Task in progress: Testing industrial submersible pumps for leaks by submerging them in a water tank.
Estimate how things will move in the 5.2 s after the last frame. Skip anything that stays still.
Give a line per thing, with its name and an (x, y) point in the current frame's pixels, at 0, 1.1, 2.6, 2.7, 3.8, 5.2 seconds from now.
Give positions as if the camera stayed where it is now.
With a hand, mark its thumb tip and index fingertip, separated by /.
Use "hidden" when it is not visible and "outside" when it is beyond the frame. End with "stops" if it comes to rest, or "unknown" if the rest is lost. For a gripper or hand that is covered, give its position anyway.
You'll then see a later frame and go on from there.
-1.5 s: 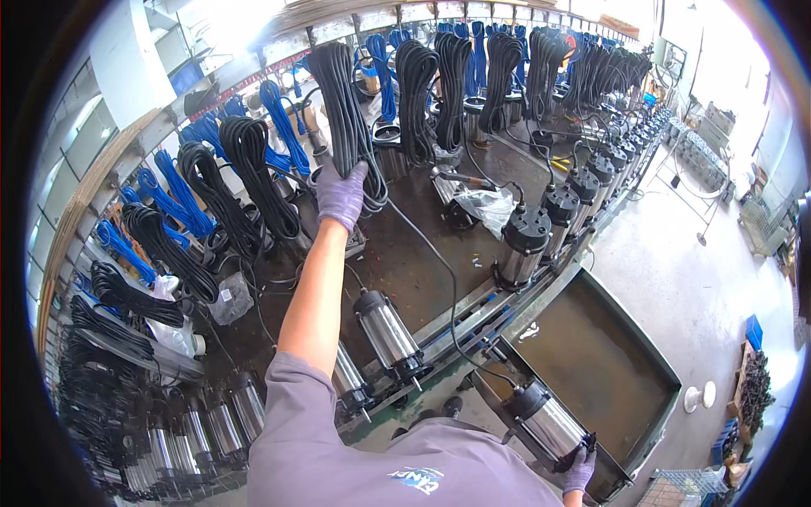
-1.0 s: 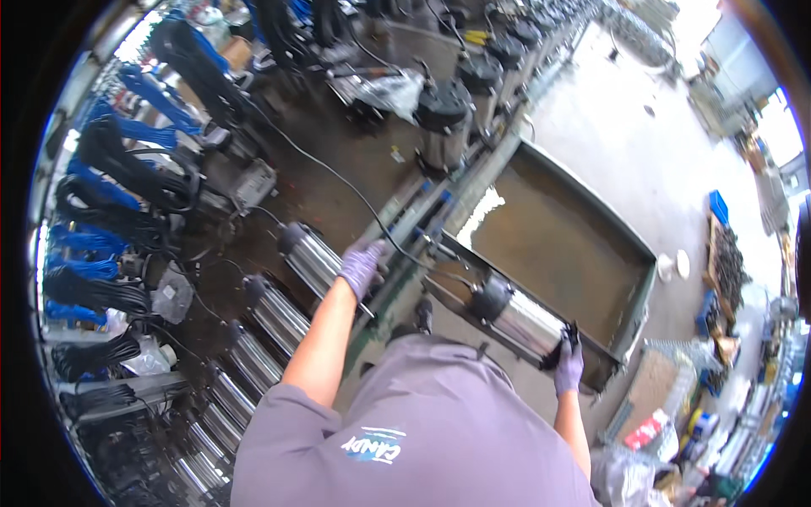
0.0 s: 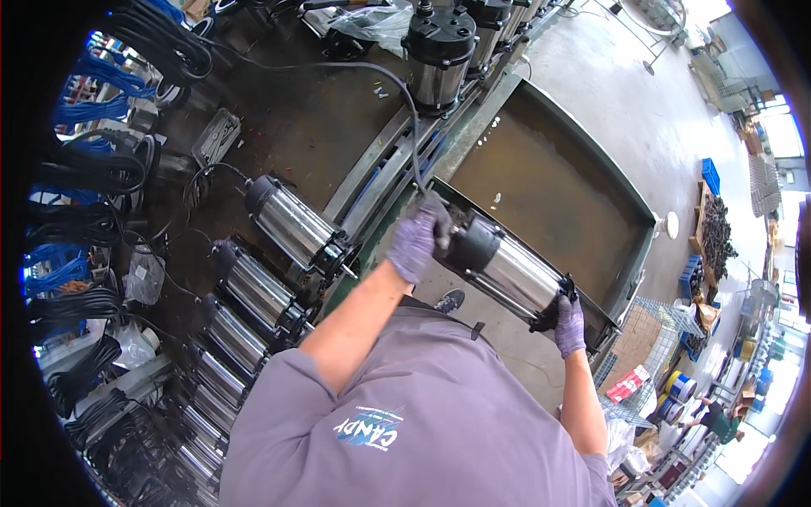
steel submersible pump with black cap: (504, 267) (329, 172) (340, 169) stops
green metal water tank: (547, 203) (547, 203) (567, 201) (567, 199) (585, 147) (590, 146)
left hand: (433, 195)/(440, 222) (264, 123)/(268, 124) (505, 159)/(484, 164) (507, 156)/(485, 161) (553, 105)/(536, 110) (569, 121)/(566, 125)
right hand: (562, 293)/(558, 285) (397, 197)/(408, 202) (603, 256)/(598, 263) (605, 253)/(600, 261) (638, 197)/(634, 205) (639, 200)/(643, 208)

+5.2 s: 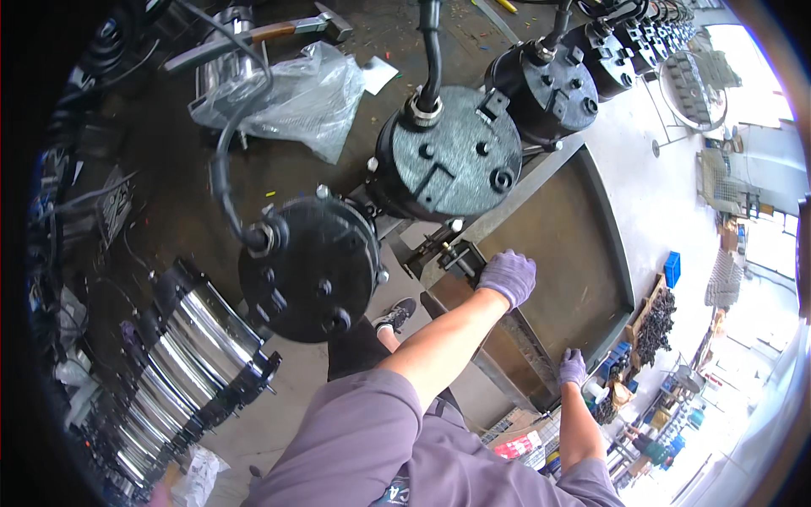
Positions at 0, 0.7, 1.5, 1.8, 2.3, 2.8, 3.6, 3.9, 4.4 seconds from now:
steel submersible pump with black cap: (312, 266) (312, 266) (353, 316) (392, 363) (479, 349) (474, 322) (477, 304) stops
left hand: (526, 271)/(520, 270) (536, 282)/(529, 267) (347, 335)/(324, 352) outside (511, 395)/(478, 393) (449, 282)/(447, 294) unknown
right hand: (569, 348)/(571, 353) (540, 339)/(533, 340) (502, 342)/(494, 338) (485, 299)/(463, 297) (526, 365)/(529, 356) (534, 362)/(541, 353) (534, 345)/(527, 342) stops

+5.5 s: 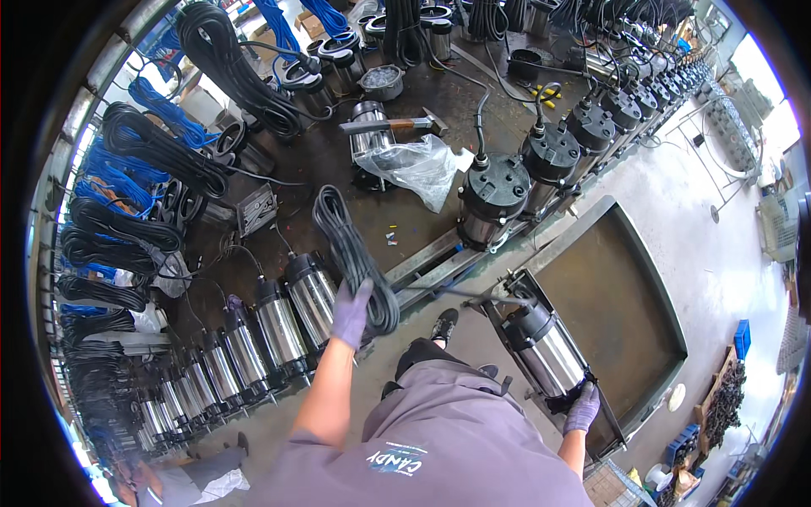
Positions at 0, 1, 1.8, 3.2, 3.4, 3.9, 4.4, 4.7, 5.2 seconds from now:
coiled black power cable: (355, 260) (372, 245) stops
small metal hand tool: hidden hidden hidden (602, 438) (600, 417) (599, 397) hidden hidden hidden
left hand: (372, 280)/(363, 270) (521, 300)/(507, 303) (528, 307)/(515, 312) (538, 312)/(510, 306) (539, 314)/(509, 307) (538, 320)/(510, 308) (539, 325)/(515, 311) stops
right hand: (589, 381)/(583, 380) (583, 380)/(585, 384) (587, 396)/(585, 404) (597, 443)/(597, 446) (598, 427)/(603, 425) (590, 409)/(590, 405) (594, 411)/(593, 406) (598, 413)/(599, 411) (602, 403)/(603, 406)

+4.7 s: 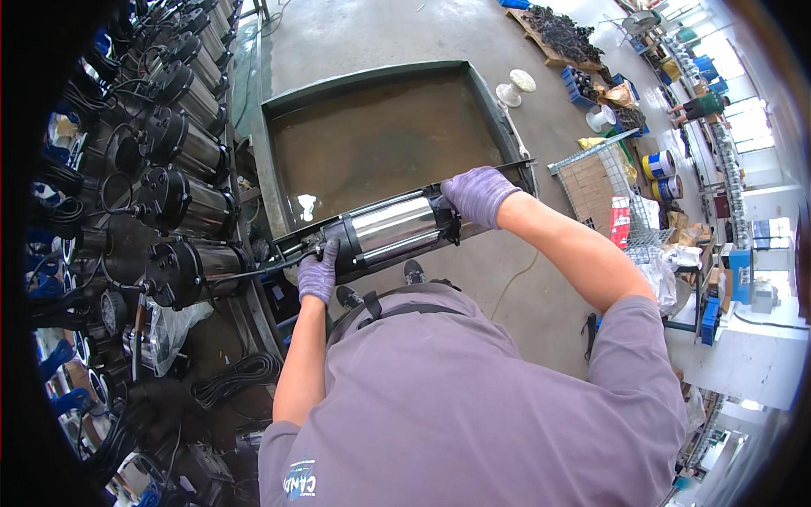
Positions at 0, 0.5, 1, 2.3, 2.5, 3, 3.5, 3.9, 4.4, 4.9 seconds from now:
small metal hand tool: hidden hidden hidden hidden hidden hidden (436, 194) (489, 185) (532, 180) hidden
left hand: (337, 239)/(326, 254) (337, 240)/(324, 252) (337, 240)/(324, 253) (337, 240)/(324, 253) (337, 242)/(325, 257) (336, 238)/(322, 253) (335, 241)/(320, 256) (334, 241)/(322, 255) (323, 243)/(314, 263) (323, 244)/(312, 266)
right hand: (459, 200)/(459, 197) (447, 193)/(455, 190) (442, 196)/(441, 187) (444, 201)/(442, 195) (448, 204)/(443, 197) (441, 201)/(440, 190) (460, 206)/(440, 198) (445, 209)/(443, 200) (523, 187)/(537, 185) (516, 156)/(521, 159)

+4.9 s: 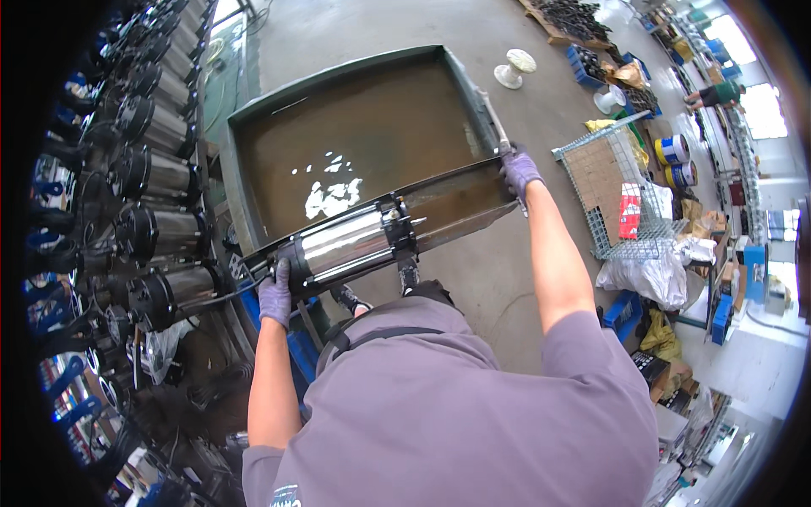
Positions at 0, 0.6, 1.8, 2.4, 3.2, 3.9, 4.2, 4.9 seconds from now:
steel submersible pump with black cap: (345, 247) (355, 244) (358, 245) (348, 244) (356, 241) (365, 242) (365, 242) (376, 236)
left hand: (286, 258)/(285, 276) (297, 256)/(294, 272) (305, 260)/(298, 264) (289, 256)/(289, 271) (274, 250)/(290, 267) (303, 280)/(309, 271) (302, 276)/(320, 287) (265, 279)/(251, 259)
right hand: (497, 151)/(505, 153) (397, 214)/(403, 201) (401, 212)/(407, 199) (523, 181)/(525, 176) (398, 191)/(403, 206) (426, 234)/(430, 224) (420, 196)/(438, 199) (418, 187)/(416, 176)

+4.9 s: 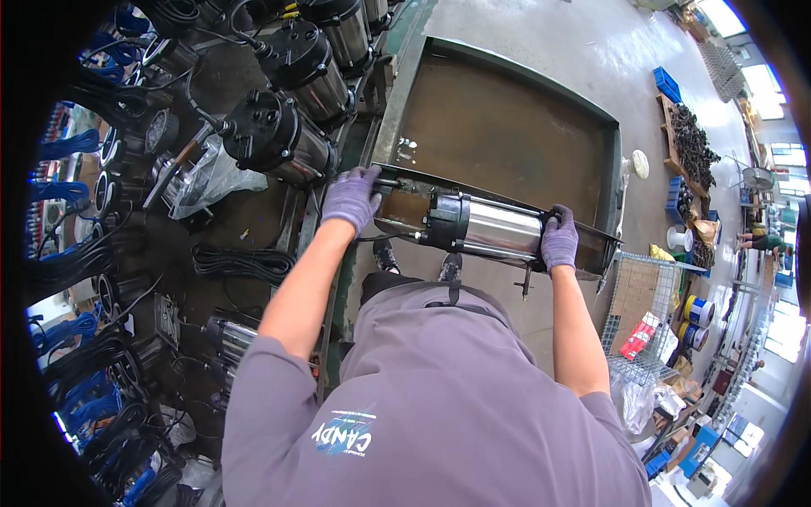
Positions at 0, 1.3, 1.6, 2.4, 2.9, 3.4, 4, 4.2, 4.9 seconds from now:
steel submersible pump with black cap: (492, 229) (496, 232) (496, 233) (479, 227) stops
left hand: (372, 197)/(372, 171) (402, 186)/(405, 192) (403, 182)/(403, 197) (395, 204)/(393, 182) (405, 194)/(409, 185) (394, 199)/(381, 188) (393, 196)/(380, 181) (398, 175)/(389, 198) (393, 205)/(383, 200)

